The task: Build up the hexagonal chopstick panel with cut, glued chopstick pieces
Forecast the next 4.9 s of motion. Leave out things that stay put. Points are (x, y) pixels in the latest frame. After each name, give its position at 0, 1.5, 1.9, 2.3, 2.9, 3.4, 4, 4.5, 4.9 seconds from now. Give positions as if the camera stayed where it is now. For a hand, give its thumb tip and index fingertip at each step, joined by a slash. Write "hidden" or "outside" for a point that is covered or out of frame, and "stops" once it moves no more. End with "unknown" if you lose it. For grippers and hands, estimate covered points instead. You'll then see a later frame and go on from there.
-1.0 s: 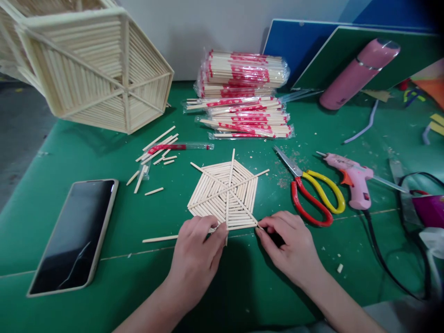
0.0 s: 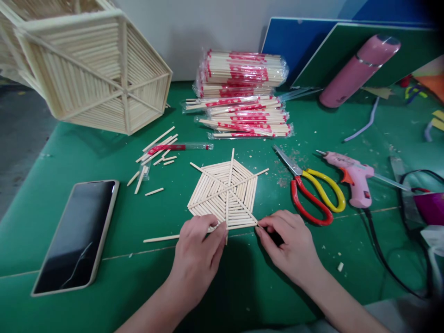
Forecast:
red and yellow scissors: (308, 185) hidden (286, 216) (271, 227) (274, 229) (279, 237) (278, 238) (282, 246) (283, 246)
long wooden chopstick: (175, 237) (207, 190) (215, 174) (223, 200) (234, 206) (241, 216) (242, 215) (248, 226) (245, 231)
left hand: (220, 234)/(228, 227) (206, 200)/(211, 203) (214, 182)/(219, 198) (225, 204)/(231, 202) (235, 211)/(240, 220) (235, 223)/(246, 230) (236, 223)/(249, 230) (242, 230)/(258, 243) (244, 237)/(260, 248)

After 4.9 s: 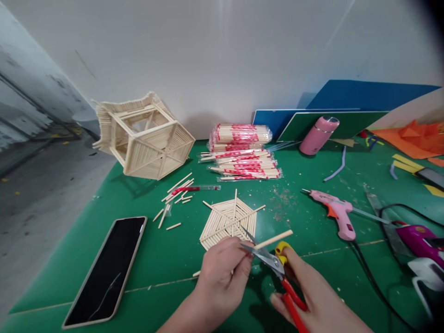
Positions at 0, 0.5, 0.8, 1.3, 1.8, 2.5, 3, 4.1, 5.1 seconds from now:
red and yellow scissors: (281, 272) (280, 272) (281, 275) (280, 272) (280, 275) (280, 275) (280, 274) (297, 229) (301, 223)
long wooden chopstick: (248, 251) (248, 251) (251, 254) (250, 250) (251, 252) (250, 253) (251, 252) (224, 226) (192, 286)
left hand: (248, 254)/(259, 263) (247, 256)/(260, 262) (250, 256)/(260, 270) (248, 256)/(258, 269) (253, 256)/(262, 267) (255, 257)/(261, 270) (255, 257)/(259, 270) (223, 233)/(227, 229) (240, 270)/(244, 279)
right hand: (274, 294)/(274, 259) (274, 291)/(274, 267) (275, 297)/(276, 268) (272, 293)/(272, 259) (272, 293)/(275, 276) (272, 295)/(275, 277) (274, 299)/(271, 264) (296, 236)/(304, 219) (257, 266)/(254, 270)

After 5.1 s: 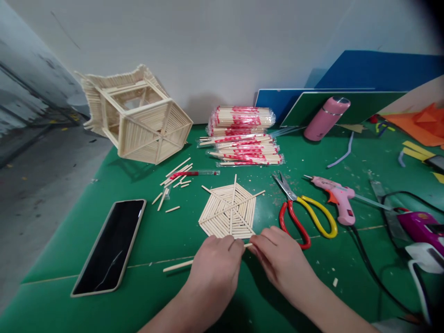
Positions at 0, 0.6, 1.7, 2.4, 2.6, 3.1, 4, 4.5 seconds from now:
long wooden chopstick: (189, 264) (192, 266) (153, 222) (168, 216) stops
short chopstick piece: hidden hidden (273, 233) (238, 244) (237, 242) (244, 240) stops
left hand: (236, 249)/(240, 258) (237, 251)/(242, 256) (197, 209)/(198, 208) (235, 246)/(237, 246) (234, 245)/(236, 247) (235, 244)/(238, 247) (238, 256)/(242, 244) (238, 256)/(241, 245)
right hand: (252, 247)/(250, 251) (256, 245)/(252, 250) (278, 239)/(269, 232) (244, 245)/(241, 247) (243, 243)/(238, 243) (256, 241)/(253, 243) (256, 240)/(257, 240) (256, 239)/(257, 239)

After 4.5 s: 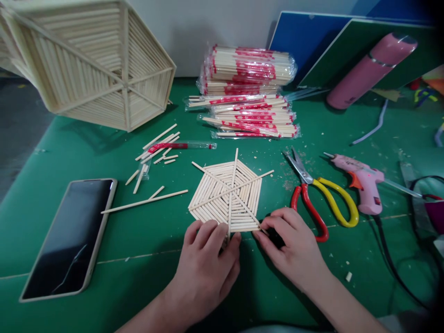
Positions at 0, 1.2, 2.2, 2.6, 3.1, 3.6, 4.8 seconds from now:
pink hot glue gun: (363, 177) (363, 177) (387, 172) (337, 212) (299, 246) (298, 244) (294, 245)
short chopstick piece: (245, 230) (247, 235) (255, 266) (250, 270) (247, 265) stops
left hand: (238, 252)/(241, 239) (238, 249)/(241, 240) (238, 276)/(247, 266) (235, 288)/(244, 272) (235, 283)/(244, 265) (233, 284)/(244, 264) (236, 281)/(242, 267)
right hand: (261, 231)/(262, 230) (264, 238)/(256, 234) (373, 185)/(372, 187) (338, 238)/(324, 225) (302, 282)/(297, 272) (299, 277)/(293, 272) (297, 277)/(284, 260)

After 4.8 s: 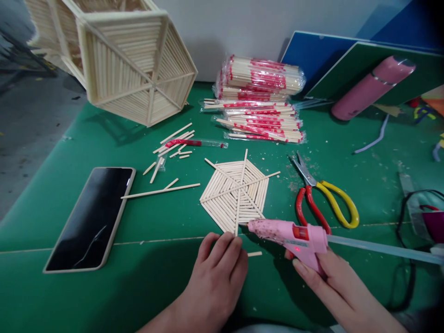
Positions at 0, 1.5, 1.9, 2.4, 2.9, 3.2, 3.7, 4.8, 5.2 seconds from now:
pink hot glue gun: (298, 240) (307, 240) (309, 240) (313, 240) (321, 242) (326, 241) (320, 241) (335, 243) (335, 248)
right hand: (299, 268)/(288, 254) (306, 270)/(296, 261) (308, 271)/(299, 262) (311, 269)/(302, 261) (319, 271)/(310, 259) (323, 269)/(316, 264) (318, 272)/(309, 264) (329, 272)/(323, 269) (331, 282)/(320, 266)

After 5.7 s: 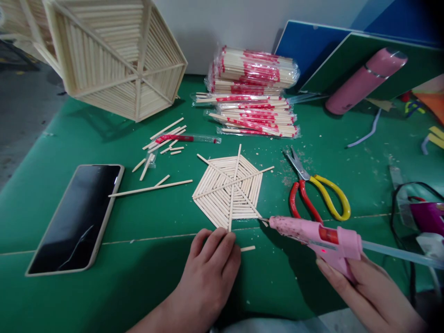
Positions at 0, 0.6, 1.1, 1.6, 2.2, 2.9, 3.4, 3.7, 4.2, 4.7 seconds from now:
pink hot glue gun: (327, 240) (326, 241) (327, 237) (313, 237) (291, 232) (291, 229) (329, 214) (352, 178) (354, 182) (354, 182)
short chopstick piece: (247, 249) (247, 248) (247, 249) (247, 249) (247, 249) (247, 249) (247, 249) (247, 250) (255, 242) (247, 223)
left hand: (236, 260)/(242, 252) (236, 261)/(243, 252) (235, 262)/(242, 251) (236, 261)/(242, 252) (237, 262)/(242, 251) (235, 262)/(242, 252) (235, 260)/(242, 253) (236, 259)/(241, 255) (243, 247)/(247, 252) (227, 230)/(237, 216)
right hand: (324, 273)/(315, 260) (324, 272)/(317, 264) (322, 267)/(315, 257) (307, 266)/(299, 255) (290, 257)/(283, 248) (291, 254)/(288, 254) (320, 236)/(318, 230) (347, 189)/(341, 190) (277, 243)/(267, 238) (260, 226)/(254, 226)

